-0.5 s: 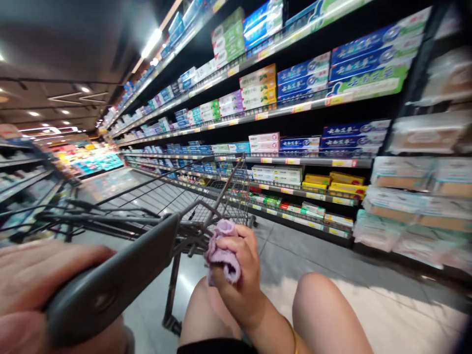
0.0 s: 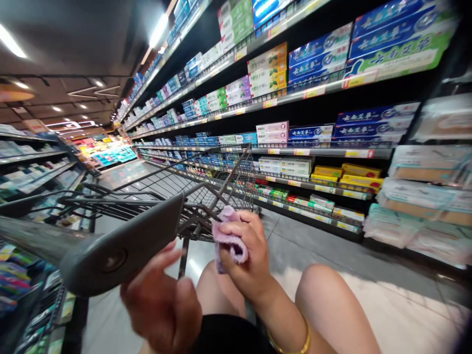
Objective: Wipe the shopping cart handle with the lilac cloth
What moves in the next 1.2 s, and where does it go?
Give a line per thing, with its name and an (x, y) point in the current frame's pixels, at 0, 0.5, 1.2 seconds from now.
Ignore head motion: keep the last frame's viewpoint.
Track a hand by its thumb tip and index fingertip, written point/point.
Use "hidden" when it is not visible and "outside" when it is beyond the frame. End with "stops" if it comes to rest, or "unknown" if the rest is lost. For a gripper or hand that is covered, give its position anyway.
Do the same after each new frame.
lilac cloth: (229, 238) (234, 229) (227, 236)
dark wire shopping cart: (181, 197) (198, 193) (199, 192)
left hand: (183, 280)/(175, 263) (198, 210)/(190, 191) (190, 212)/(196, 207)
right hand: (223, 243)/(223, 227) (230, 229)/(226, 225) (223, 239)/(221, 227)

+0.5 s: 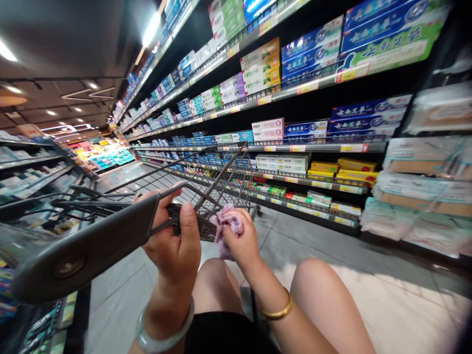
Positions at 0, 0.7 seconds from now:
lilac cloth: (229, 227) (221, 234)
left hand: (189, 209)/(181, 190) (181, 211)/(187, 206)
right hand: (224, 227)/(220, 223) (218, 237)/(215, 226)

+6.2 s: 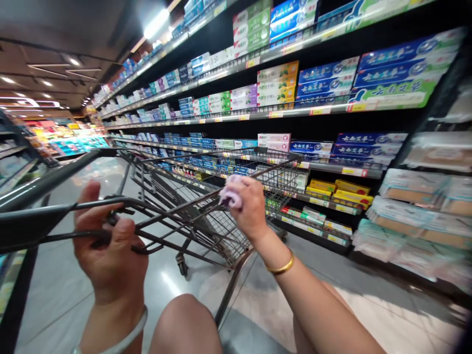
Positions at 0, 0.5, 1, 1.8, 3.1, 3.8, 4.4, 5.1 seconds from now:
lilac cloth: (233, 193) (233, 186) (232, 222) (233, 238) (223, 229) (243, 209) (239, 208) (252, 202)
dark wire shopping cart: hidden (192, 207) (214, 200) (223, 203) (220, 200) (223, 201) (220, 197) (218, 210)
right hand: (229, 199)/(225, 187) (225, 193)/(222, 181) (228, 223)/(224, 214) (230, 240)/(227, 230) (223, 234)/(219, 224) (240, 216)/(237, 205) (237, 215)/(243, 197) (247, 208)/(259, 189)

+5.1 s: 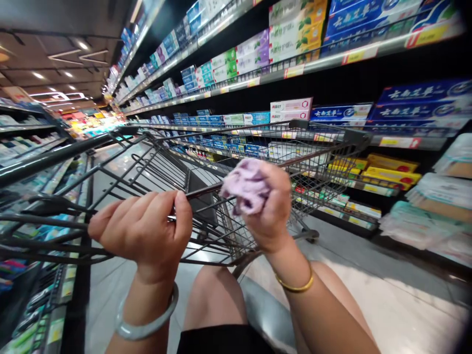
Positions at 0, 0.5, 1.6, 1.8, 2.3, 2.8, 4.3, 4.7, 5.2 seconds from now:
lilac cloth: (246, 187) (265, 193) (289, 229) (288, 222) (303, 227) (336, 226) (381, 224) (384, 232) (451, 218)
dark wire shopping cart: (210, 195) (225, 194) (252, 193) (254, 189) (269, 186) (273, 182) (275, 195) (273, 191) (278, 188)
left hand: (177, 201)/(176, 205) (186, 199)/(186, 209) (296, 175)/(283, 175) (293, 171)/(280, 175) (291, 166)/(284, 174) (335, 168)/(319, 177) (328, 179)/(322, 170) (379, 190)/(362, 184) (378, 192)/(355, 187)
right hand: (241, 194)/(254, 169) (259, 198)/(261, 181) (286, 241)/(276, 234) (287, 240)/(279, 233) (305, 243)/(299, 235) (338, 235)/(325, 230) (379, 239)/(363, 230) (385, 238)/(372, 229) (437, 233)/(427, 221)

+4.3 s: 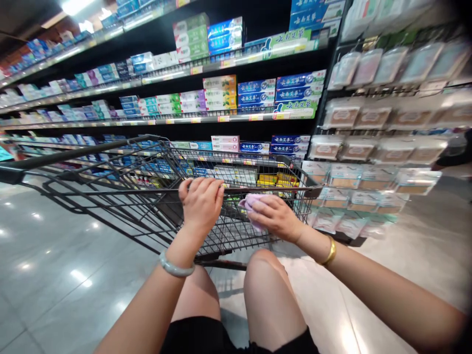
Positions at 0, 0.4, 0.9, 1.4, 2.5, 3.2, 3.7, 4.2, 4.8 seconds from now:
lilac cloth: (254, 207) (258, 212) (274, 198) (289, 206) (271, 214) (287, 233) (284, 235) (265, 223) (271, 189)
dark wire shopping cart: (199, 200) (201, 199) (204, 196) (204, 197) (209, 193) (206, 192) (207, 195) (204, 194) (202, 194)
left hand: (225, 187)/(225, 183) (250, 190)/(248, 189) (250, 191)/(246, 191) (246, 193)/(241, 192) stops
right hand: (255, 215)/(248, 212) (260, 215)/(253, 212) (274, 207)/(266, 201) (289, 214)/(282, 207) (271, 221)/(268, 211) (289, 236)/(290, 225) (286, 235)/(287, 225) (265, 228)/(267, 214) (270, 193)/(272, 179)

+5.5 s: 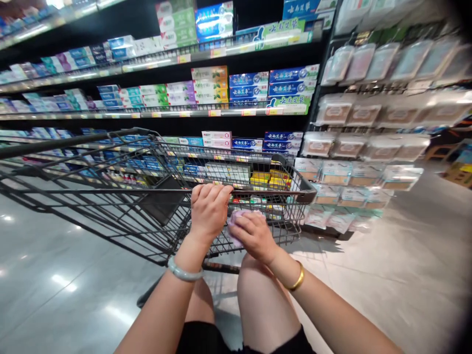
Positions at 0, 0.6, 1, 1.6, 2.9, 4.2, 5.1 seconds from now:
lilac cloth: (237, 226) (228, 229) (218, 227) (214, 245) (226, 231) (237, 227) (272, 211)
left hand: (230, 194)/(233, 187) (194, 227)/(196, 226) (191, 230)/(192, 229) (183, 230)/(183, 229) (189, 226)/(188, 224) (188, 222)/(185, 225) (184, 220)/(180, 218)
right hand: (236, 229)/(228, 226) (219, 242)/(212, 238) (214, 236)/(206, 228) (210, 245)/(203, 240) (226, 241)/(222, 237) (238, 236)/(232, 232) (274, 219)/(268, 211)

